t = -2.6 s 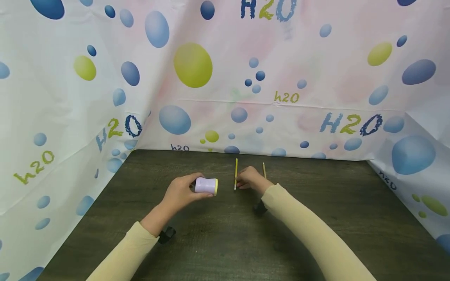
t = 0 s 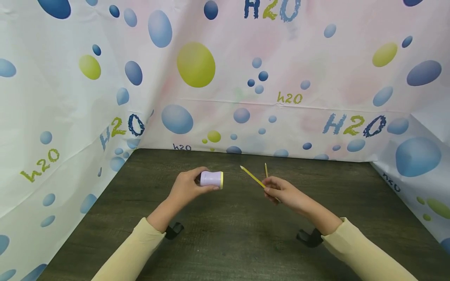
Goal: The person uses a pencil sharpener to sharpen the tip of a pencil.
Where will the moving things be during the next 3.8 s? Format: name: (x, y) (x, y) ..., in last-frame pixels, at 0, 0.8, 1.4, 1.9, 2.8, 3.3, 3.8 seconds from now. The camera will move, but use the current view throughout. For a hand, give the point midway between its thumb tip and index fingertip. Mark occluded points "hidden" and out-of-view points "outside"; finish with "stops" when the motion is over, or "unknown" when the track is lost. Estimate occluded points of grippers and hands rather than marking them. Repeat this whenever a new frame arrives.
lilac pencil sharpener with yellow cap: (212, 180) (223, 184) (229, 191) (231, 193) stops
yellow pencil: (259, 182) (250, 187) (256, 194) (257, 196) stops
left hand: (212, 181) (223, 186) (230, 193) (232, 197) stops
right hand: (261, 188) (258, 190) (253, 194) (255, 201) (255, 197) (256, 201) (261, 194)

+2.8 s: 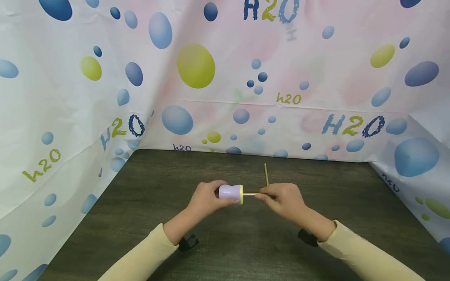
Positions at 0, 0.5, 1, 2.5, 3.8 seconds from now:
yellow pencil: (258, 194) (258, 196) (259, 195) (264, 197) (262, 204)
right hand: (255, 196) (255, 200) (260, 194) (262, 200) (260, 207)

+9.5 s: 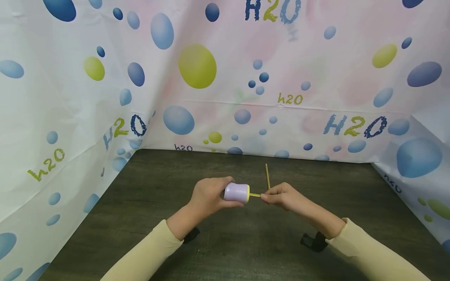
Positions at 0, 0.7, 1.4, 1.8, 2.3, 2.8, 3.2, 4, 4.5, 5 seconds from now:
lilac pencil sharpener with yellow cap: (237, 193) (235, 195) (237, 200) (235, 199) (239, 201) (235, 199) (237, 197) (234, 200) (238, 205) (235, 202)
yellow pencil: (263, 196) (263, 196) (264, 205) (263, 198) (265, 207) (262, 197) (264, 200) (263, 199) (264, 212) (262, 201)
right hand: (261, 204) (263, 195) (264, 208) (263, 197) (266, 210) (261, 195) (261, 207) (262, 198) (264, 214) (261, 199)

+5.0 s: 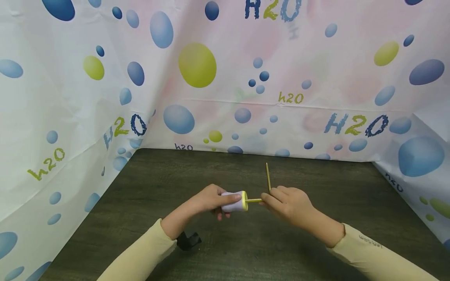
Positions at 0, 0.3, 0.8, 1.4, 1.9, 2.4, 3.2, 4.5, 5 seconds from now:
yellow pencil: (262, 201) (261, 197) (259, 194) (265, 210) (260, 195) (263, 204) hidden (262, 199) (262, 201)
right hand: (261, 198) (257, 202) (257, 198) (262, 211) (260, 198) (264, 210) unknown

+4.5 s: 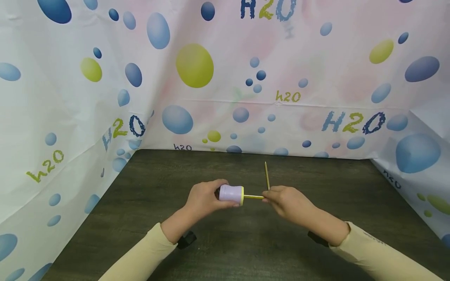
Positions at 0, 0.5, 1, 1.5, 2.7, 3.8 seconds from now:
lilac pencil sharpener with yellow cap: (231, 194) (231, 194) (227, 194) (219, 191) (212, 190) (211, 192)
yellow pencil: (260, 197) (260, 199) (259, 198) (266, 195) (272, 187) (268, 177)
left hand: (232, 197) (231, 198) (226, 197) (220, 194) (213, 193) (211, 195)
right hand: (262, 200) (261, 202) (262, 201) (270, 200) (271, 194) (266, 183)

